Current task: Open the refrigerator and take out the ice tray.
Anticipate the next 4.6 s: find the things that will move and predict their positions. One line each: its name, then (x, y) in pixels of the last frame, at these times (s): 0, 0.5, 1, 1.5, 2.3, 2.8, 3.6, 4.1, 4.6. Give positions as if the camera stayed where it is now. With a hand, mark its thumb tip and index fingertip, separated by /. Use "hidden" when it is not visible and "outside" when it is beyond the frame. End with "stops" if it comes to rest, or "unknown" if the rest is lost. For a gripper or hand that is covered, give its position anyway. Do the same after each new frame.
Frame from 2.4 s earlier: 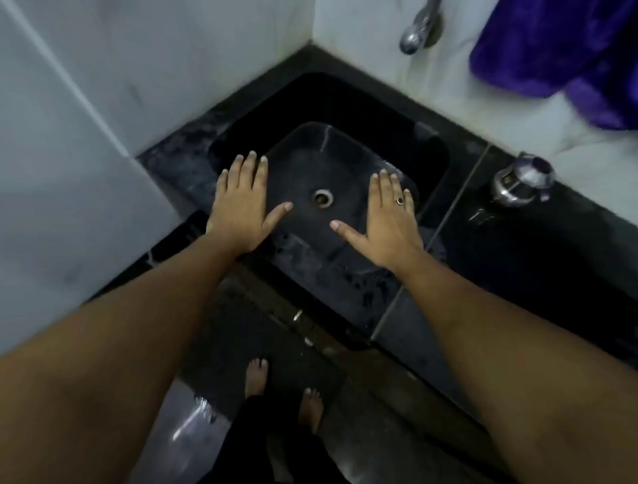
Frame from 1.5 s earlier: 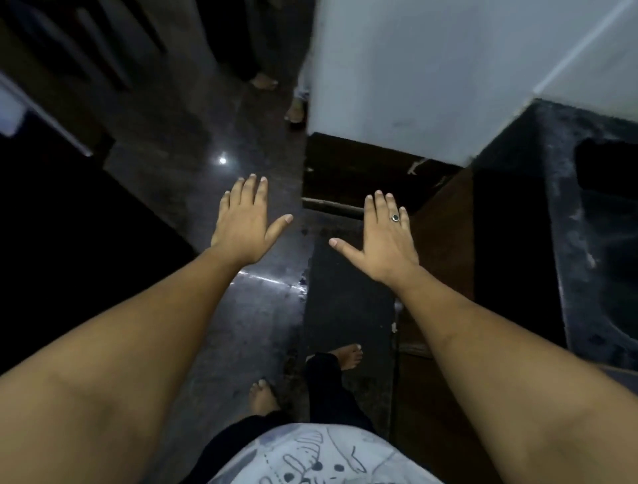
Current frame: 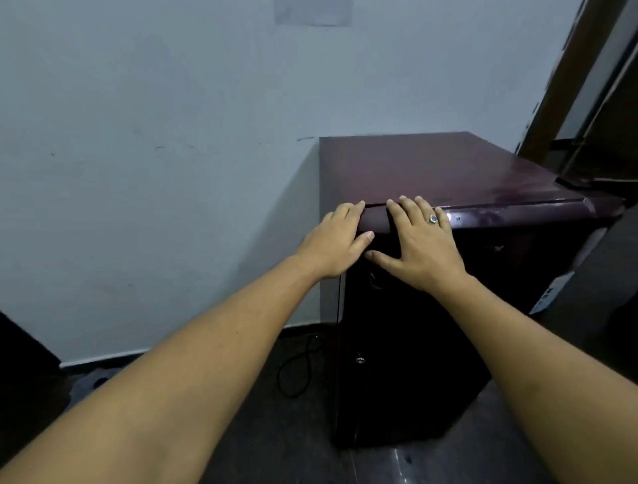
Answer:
maroon refrigerator door: (444, 324) (438, 337) (491, 387) (596, 448) outside outside stops
white ice tray: hidden hidden (404, 225) (404, 225) (404, 225) (404, 225) (404, 225) (404, 221) (415, 233)
left hand: (370, 231)/(360, 201) (370, 233)/(369, 231) (480, 293)/(484, 274) outside outside (472, 342)/(462, 301) (408, 246)/(391, 225) (398, 234)/(376, 220) (397, 228)/(380, 220)
right hand: (370, 248)/(395, 203) (370, 264)/(406, 219) (507, 334)/(511, 298) outside outside (557, 394)/(574, 373) (445, 237)/(449, 229) (443, 223)/(444, 225) (458, 237)/(458, 239)

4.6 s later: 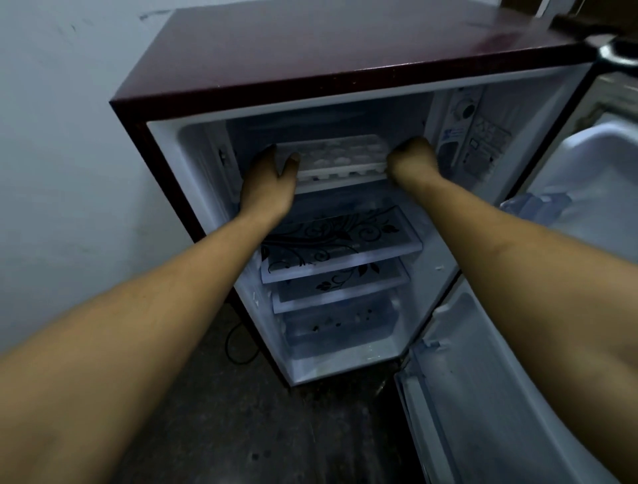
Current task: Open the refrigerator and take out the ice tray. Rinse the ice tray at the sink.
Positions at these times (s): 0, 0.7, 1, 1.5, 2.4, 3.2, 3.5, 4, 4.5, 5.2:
white ice tray: (331, 159) (375, 316) outside outside hidden hidden hidden hidden hidden hidden
left hand: (293, 152)/(273, 142) (259, 295)/(261, 260) (276, 472)/(299, 442) outside unknown
right hand: (397, 159)/(396, 162) (497, 366)/(489, 346) outside unknown

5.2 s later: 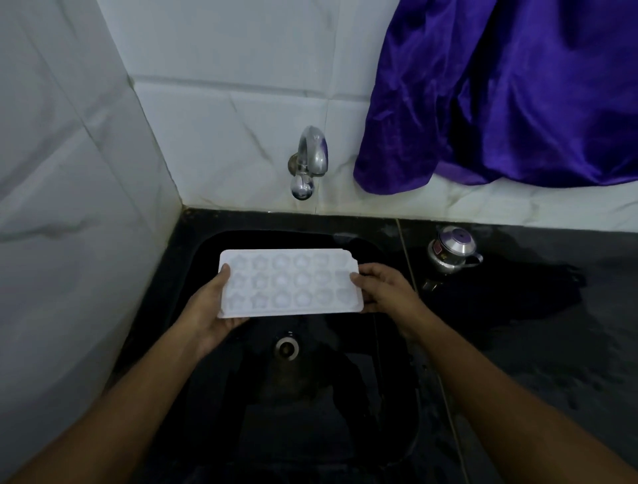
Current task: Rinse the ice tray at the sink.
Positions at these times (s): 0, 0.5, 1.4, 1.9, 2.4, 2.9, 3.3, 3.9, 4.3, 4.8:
white ice tray: (290, 282) (278, 281) (305, 277) (342, 265) (334, 239) (265, 253) (260, 275) (339, 257) (333, 242) (270, 268)
left hand: (230, 266)/(250, 272) (215, 265)/(235, 273) (250, 261)/(266, 268) (275, 253)/(294, 258) (271, 230)/(289, 233) (200, 245)/(218, 245) (190, 271)/(209, 269) (276, 249)/(291, 251) (277, 230)/(292, 234) (210, 250)/(228, 257)
right hand: (351, 276)/(348, 274) (307, 176)/(300, 187) (359, 254)/(351, 265) (397, 257)/(392, 260) (392, 234)/(385, 235) (329, 248)/(319, 245) (322, 267)/(313, 265) (396, 257)/(387, 252) (393, 244)/(385, 237) (313, 204)/(314, 219)

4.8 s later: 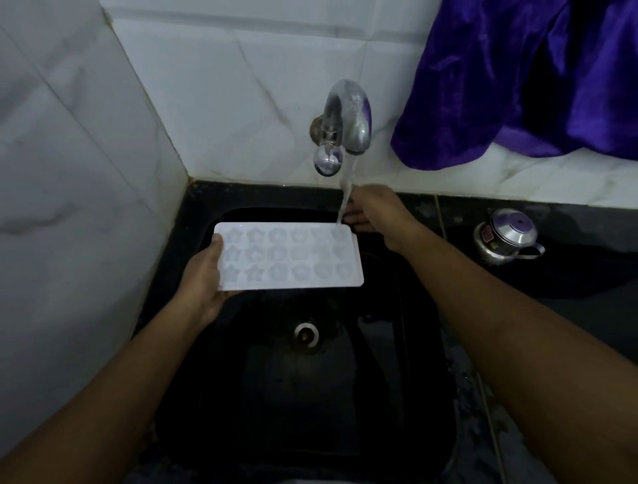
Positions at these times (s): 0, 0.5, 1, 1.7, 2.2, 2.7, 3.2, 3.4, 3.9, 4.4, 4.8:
white ice tray: (288, 255) (287, 280) (303, 302) (302, 303) (302, 301) (305, 305) (302, 304) (306, 300) (307, 301) (307, 300) (313, 303)
left hand: (219, 235)/(240, 243) (214, 262)/(237, 269) (227, 284)/(253, 289) (226, 284)/(253, 289) (226, 285)/(253, 290) (227, 285)/(255, 290) (225, 285)/(254, 289) (228, 285)/(256, 289) (229, 279)/(258, 284) (230, 282)/(258, 285) (233, 284)/(261, 288)
right hand: (340, 181)/(340, 199) (333, 149)/(314, 166) (351, 290)/(356, 274) (345, 290)/(353, 277) (342, 291)/(353, 276) (347, 288)/(357, 276) (351, 288)/(356, 277) (343, 292)/(354, 273) (353, 287)/(362, 271) (353, 286)/(361, 269) (355, 287)/(364, 274)

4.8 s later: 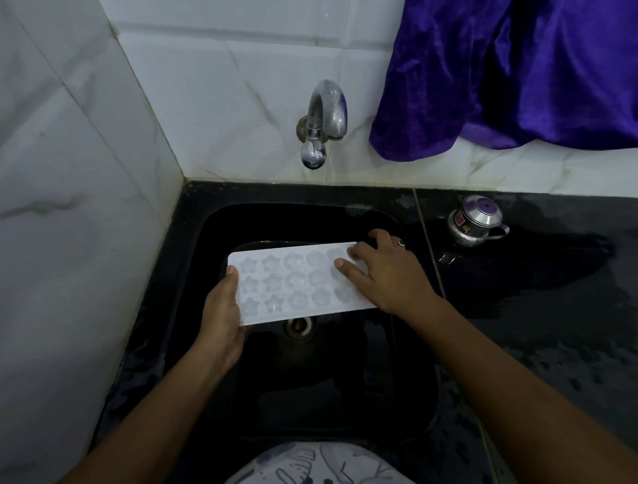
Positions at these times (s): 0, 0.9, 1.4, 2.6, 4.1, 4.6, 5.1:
white ice tray: (304, 282) (307, 283) (311, 277) (315, 283) (321, 290) (341, 290) (338, 286)
left hand: (231, 267)/(256, 270) (235, 265)/(260, 270) (239, 260)/(264, 264) (244, 265)/(269, 270) (246, 274)/(273, 278) (266, 287)/(294, 287) (266, 289)/(291, 287)
right hand: (341, 263)/(349, 255) (326, 265)/(336, 254) (327, 255)/(344, 254) (332, 236)/(340, 273) (341, 263)/(352, 266) (363, 273)/(369, 262) (359, 251)/(356, 269)

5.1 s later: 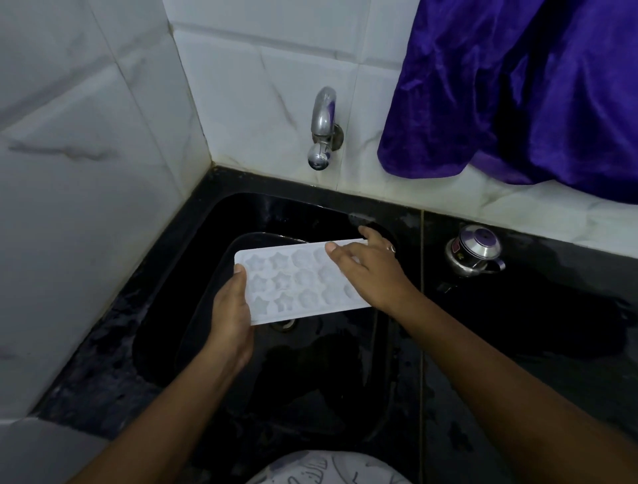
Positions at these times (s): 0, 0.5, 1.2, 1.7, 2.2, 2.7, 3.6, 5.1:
white ice tray: (310, 279) (313, 275) (311, 278) (314, 278) (310, 276) (311, 274) (311, 276) (325, 272)
left hand: (241, 265)/(266, 270) (246, 262)/(271, 267) (245, 262)/(270, 267) (246, 263)/(271, 269) (243, 258)/(268, 263) (244, 258)/(269, 263) (243, 259)/(269, 264) (254, 260)/(281, 264)
right hand: (329, 247)/(329, 267) (330, 258)/(338, 254) (310, 267)/(318, 259) (307, 263)/(319, 260) (308, 261)/(318, 256) (308, 261)/(319, 256) (308, 264)/(317, 258) (295, 262)/(307, 255)

